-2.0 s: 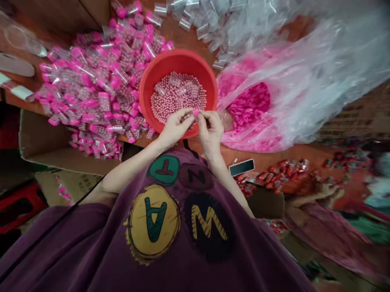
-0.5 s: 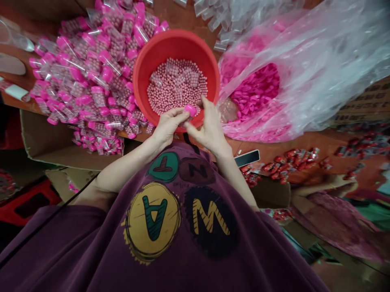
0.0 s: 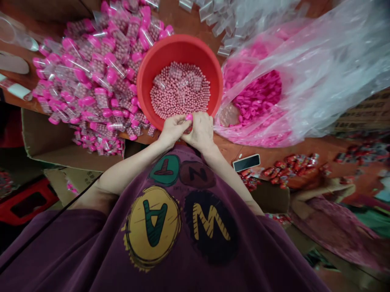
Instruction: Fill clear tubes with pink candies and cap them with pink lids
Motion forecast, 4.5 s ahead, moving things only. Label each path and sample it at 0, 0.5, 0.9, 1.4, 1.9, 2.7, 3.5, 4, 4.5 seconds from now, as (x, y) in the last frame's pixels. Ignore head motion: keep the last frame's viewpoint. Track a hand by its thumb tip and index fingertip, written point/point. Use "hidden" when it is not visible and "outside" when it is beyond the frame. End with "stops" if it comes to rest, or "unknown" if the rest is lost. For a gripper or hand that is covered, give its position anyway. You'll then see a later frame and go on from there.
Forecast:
clear tube of pink candies: hidden hidden (184, 102) (204, 112) (216, 101) (205, 111) (194, 116) (196, 121) (200, 138)
pink lid: hidden hidden hidden hidden hidden (216, 102) (203, 113) (205, 119) (208, 142)
left hand: (197, 117)/(192, 123) (125, 90)/(108, 74) (184, 100)/(182, 91) (210, 100)/(210, 104) (215, 91)/(224, 92) (210, 109)/(211, 107) (204, 116)/(208, 111) (209, 117)/(207, 122) (208, 144)/(205, 146)
right hand: (180, 128)/(187, 120) (177, 103)/(187, 96) (181, 104)/(186, 96) (245, 113)/(241, 110) (243, 98)/(243, 98) (215, 110)/(215, 93) (209, 117)/(201, 109) (242, 107)/(216, 89) (227, 89)/(189, 96)

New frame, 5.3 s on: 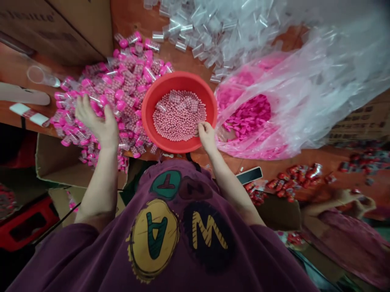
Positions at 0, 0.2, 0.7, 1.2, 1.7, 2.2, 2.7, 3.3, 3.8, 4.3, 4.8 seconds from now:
clear tube of pink candies: hidden (196, 111) (193, 110) (209, 129) (212, 130) (194, 137) (189, 141) (193, 161) (186, 140) (175, 133) hidden
pink lid: hidden hidden hidden hidden (218, 126) (201, 133) (195, 138) (200, 165) (192, 137) (179, 129) hidden
clear tube of pink candies: hidden hidden hidden hidden hidden hidden hidden hidden (189, 104) (189, 104) (192, 114)
right hand: (199, 121)/(198, 123) (192, 112)/(198, 108) (191, 113)/(195, 106) (225, 127)/(226, 125) (227, 125)/(219, 119) (207, 133)/(201, 127) (201, 143)/(193, 139) (194, 134)/(175, 130) (199, 133)/(193, 123) (173, 138)/(176, 128) (193, 106)/(191, 97)

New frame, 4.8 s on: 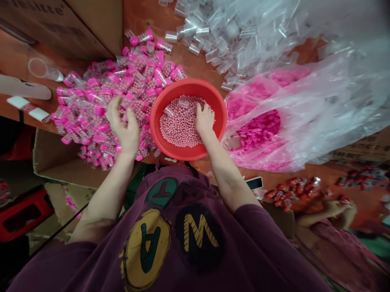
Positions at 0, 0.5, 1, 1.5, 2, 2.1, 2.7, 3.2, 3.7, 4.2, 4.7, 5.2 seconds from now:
clear tube of pink candies: (201, 122) (203, 132) (210, 148) (222, 151) (210, 153) (206, 153) (204, 156) (208, 170) (199, 157) (183, 145) hidden hidden
pink lid: hidden hidden hidden (237, 142) (219, 149) (214, 150) (211, 153) (216, 169) (206, 152) (187, 139) hidden hidden
clear tube of pink candies: (169, 112) (169, 112) (169, 112) (169, 112) (169, 112) (169, 112) (169, 112) (169, 112) (169, 112) (169, 112) (170, 118) (182, 130)
left hand: (135, 111)/(128, 98) (203, 131)/(204, 126) (215, 147)/(212, 143) (229, 149)/(224, 142) (218, 159)/(215, 145) (216, 158)/(212, 145) (216, 157)/(214, 152) (221, 174)/(215, 168) (207, 153)/(207, 152) (191, 144)/(189, 141) (134, 121)/(128, 113) (183, 125)/(180, 118)
right hand: (201, 113)/(200, 103) (201, 139)/(206, 128) (242, 136)/(245, 136) (233, 144)/(237, 136) (224, 152)/(218, 143) (221, 152)/(215, 144) (215, 160)/(207, 150) (243, 141)/(206, 128) (223, 138)/(212, 120) (181, 148)/(185, 136) (170, 116)/(170, 106) (180, 131)/(180, 126)

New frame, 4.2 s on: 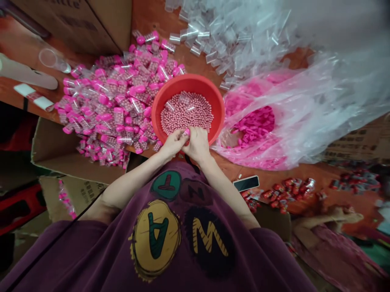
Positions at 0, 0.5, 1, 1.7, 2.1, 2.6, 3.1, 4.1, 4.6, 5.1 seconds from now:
clear tube of pink candies: (170, 106) (171, 114) (183, 124) (187, 127) (182, 132) (204, 117) (178, 127) (193, 132) (202, 142) (202, 130)
left hand: (190, 135)/(189, 133) (138, 108)/(133, 101) (184, 118)/(180, 112) (158, 120)/(155, 115) (157, 120)/(151, 117) (159, 120)/(153, 114) (161, 123)/(157, 114) (190, 132)/(194, 129) (206, 138)/(206, 139) (200, 131)/(207, 123)
right hand: (181, 139)/(185, 128) (171, 111)/(172, 102) (180, 125)/(180, 120) (188, 134)/(183, 127) (180, 139)/(179, 133) (203, 119)/(200, 118) (173, 129)/(174, 119) (194, 134)/(197, 132) (242, 129)/(237, 133) (240, 126)/(238, 128)

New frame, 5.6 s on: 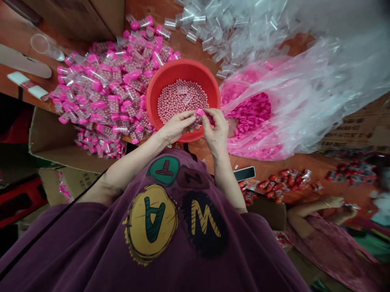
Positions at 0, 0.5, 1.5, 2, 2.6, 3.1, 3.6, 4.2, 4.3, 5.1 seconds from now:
clear tube of pink candies: (195, 119) (190, 122) (196, 140) (188, 128) (164, 110) hidden hidden hidden hidden hidden
pink lid: (200, 113) (195, 117) (205, 142) (194, 125) (168, 106) hidden hidden hidden hidden hidden
clear tube of pink candies: (186, 98) (186, 98) (186, 98) (186, 98) (186, 98) (188, 101) (186, 108) (196, 125) (195, 128) (200, 134)
left hand: (199, 116)/(201, 113) (198, 117)/(199, 118) (207, 142)/(204, 145) (197, 123)/(196, 127) (166, 102)/(166, 105) (164, 106)/(167, 100) (186, 113)/(189, 103) (198, 112)/(204, 115) (199, 116)/(202, 119) (203, 128)/(204, 124)
right hand: (203, 115)/(200, 110) (199, 121)/(195, 118) (206, 104)/(191, 115) (205, 116)/(203, 110) (168, 121)/(173, 100) (185, 105)/(188, 95) (191, 107)/(188, 107) (215, 132)/(215, 132) (213, 132)/(214, 133) (227, 118)/(228, 116)

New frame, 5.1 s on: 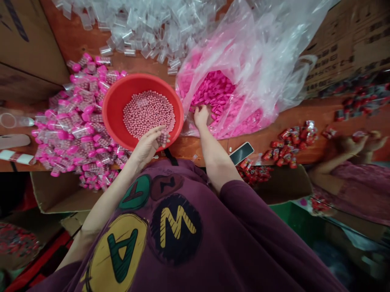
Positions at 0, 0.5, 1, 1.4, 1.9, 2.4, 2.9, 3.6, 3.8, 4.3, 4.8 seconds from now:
clear tube of pink candies: (163, 138) (164, 133) (159, 131) (151, 136) (151, 135) (155, 141) (154, 141) (149, 130) (137, 129) hidden hidden
pink lid: hidden hidden (160, 124) (154, 130) (155, 132) (164, 137) (162, 140) (153, 126) (139, 125) hidden hidden
clear tube of pink candies: (143, 103) (143, 103) (143, 103) (143, 103) (143, 103) (143, 103) (143, 103) (143, 103) (143, 103) (151, 103) (152, 115)
left hand: (163, 132)/(165, 127) (163, 130)/(163, 124) (161, 128)/(161, 124) (155, 131)/(158, 131) (155, 136)/(155, 134) (160, 137)/(161, 139) (161, 141)/(160, 140) (154, 126)/(152, 127) (138, 124)/(137, 122) (125, 115)/(124, 111) (146, 114)/(148, 111)
right hand: (198, 108)/(199, 106) (195, 113)/(195, 110) (159, 127)/(159, 122) (155, 133)/(153, 129) (155, 138)/(152, 132) (148, 127)/(143, 120) (162, 113)/(147, 118) (152, 137)/(153, 128) (141, 139)/(137, 123) (150, 106)/(147, 105) (153, 119)/(151, 111)

